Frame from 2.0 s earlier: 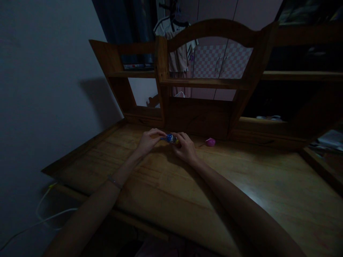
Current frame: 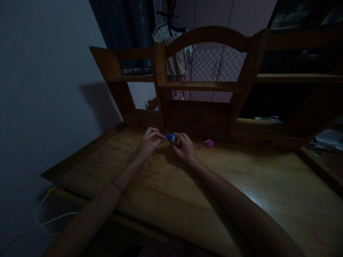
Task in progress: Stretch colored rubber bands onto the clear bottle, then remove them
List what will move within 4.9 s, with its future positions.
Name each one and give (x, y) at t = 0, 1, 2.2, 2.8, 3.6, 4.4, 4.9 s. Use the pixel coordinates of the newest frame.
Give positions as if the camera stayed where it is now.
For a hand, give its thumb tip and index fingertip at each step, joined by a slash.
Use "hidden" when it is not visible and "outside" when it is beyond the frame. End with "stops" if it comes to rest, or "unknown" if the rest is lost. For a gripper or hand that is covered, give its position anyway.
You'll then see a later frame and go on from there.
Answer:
left hand: (167, 139)/(164, 138) (165, 138)/(170, 139) (156, 133)/(164, 139) (160, 133)/(168, 134) (155, 133)/(166, 139) (164, 135)/(167, 140) (150, 130)/(154, 134)

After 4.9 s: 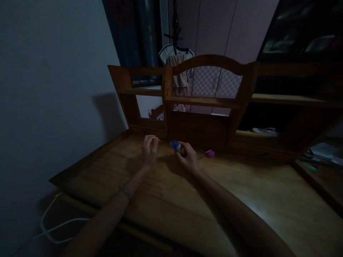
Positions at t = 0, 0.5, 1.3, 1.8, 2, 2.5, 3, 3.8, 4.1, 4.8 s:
clear bottle of colored rubber bands: (178, 148) (219, 155) (245, 162) (241, 172) (230, 173) (225, 173) (227, 174) stops
pink bottle cap with loop: (211, 153) (213, 154) (217, 154) (210, 161) (209, 162) (207, 164) (211, 163) (209, 168) (209, 165) (209, 164)
left hand: (158, 140)/(160, 143) (201, 158)/(200, 147) (220, 158)/(220, 152) (210, 160)/(210, 160) (210, 161)/(211, 160) (210, 162)/(208, 164) (213, 170)/(213, 160) (211, 164)/(209, 170) (211, 165)/(210, 166) (208, 160)/(209, 157)
right hand: (178, 152)/(178, 143) (220, 148)/(218, 142) (252, 156)/(244, 150) (242, 162)/(234, 160) (231, 171)/(225, 167) (225, 180)/(222, 168) (228, 172)/(224, 170) (228, 178)/(223, 170) (229, 180)/(224, 169) (229, 173)/(224, 169)

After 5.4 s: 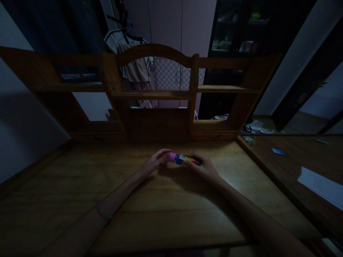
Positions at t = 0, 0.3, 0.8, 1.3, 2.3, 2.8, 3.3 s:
clear bottle of colored rubber bands: (189, 161) (188, 160) (187, 163) (187, 164) (189, 167) (206, 150) (219, 161)
pink bottle cap with loop: (172, 157) (172, 158) (171, 161) (171, 163) (173, 160) (196, 142) (212, 152)
left hand: (170, 156)/(172, 153) (172, 162)/(173, 152) (169, 154)/(171, 161) (172, 159)/(175, 158) (175, 161)/(176, 157) (166, 151)/(169, 148) (167, 156)/(171, 156)
right hand: (186, 162)/(185, 157) (186, 162)/(185, 157) (185, 165)/(183, 159) (184, 166)/(182, 160) (187, 161)/(183, 166) (204, 154)/(202, 144) (216, 167)/(216, 158)

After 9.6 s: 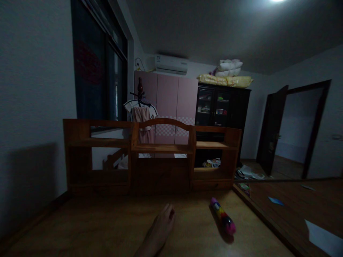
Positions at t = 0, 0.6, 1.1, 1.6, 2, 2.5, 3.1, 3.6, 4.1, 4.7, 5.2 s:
clear bottle of colored rubber bands: (224, 218) (214, 213) (182, 210) (178, 226) (174, 229) (181, 215) (180, 215) (180, 216) (181, 216) (177, 220) (181, 216)
pink bottle cap with loop: (213, 201) (208, 202) (165, 208) (160, 219) (157, 226) (165, 211) (164, 212) (163, 214) (163, 214) (158, 217) (164, 213)
left hand: (173, 214)/(175, 216) (166, 211)/(164, 218) (164, 215)/(164, 199) (165, 214)/(163, 220) (159, 211)/(159, 224) (165, 211)/(164, 211) (166, 214)/(167, 209) (165, 212)/(166, 212) (169, 222)/(168, 208) (165, 210)/(163, 220) (172, 225)/(170, 208)

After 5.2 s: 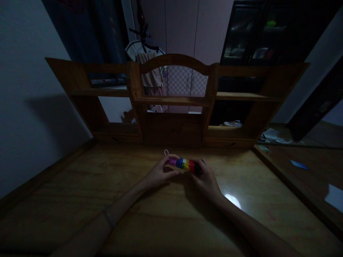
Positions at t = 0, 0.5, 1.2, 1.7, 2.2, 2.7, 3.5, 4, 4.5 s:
clear bottle of colored rubber bands: (189, 166) (188, 166) (188, 166) (188, 165) (184, 166) (124, 144) (93, 133) stops
pink bottle cap with loop: (172, 161) (169, 161) (162, 159) (133, 166) (98, 174) (55, 183) stops
left hand: (179, 172)/(178, 158) (176, 166)/(176, 159) (165, 153)/(165, 156) unknown
right hand: (193, 172)/(190, 162) (192, 173)/(189, 161) (192, 173)/(190, 161) (193, 173)/(190, 161) (183, 172)/(184, 159) (127, 149)/(128, 140) (85, 131)/(93, 126) (84, 129)/(93, 128) (81, 131)/(95, 129)

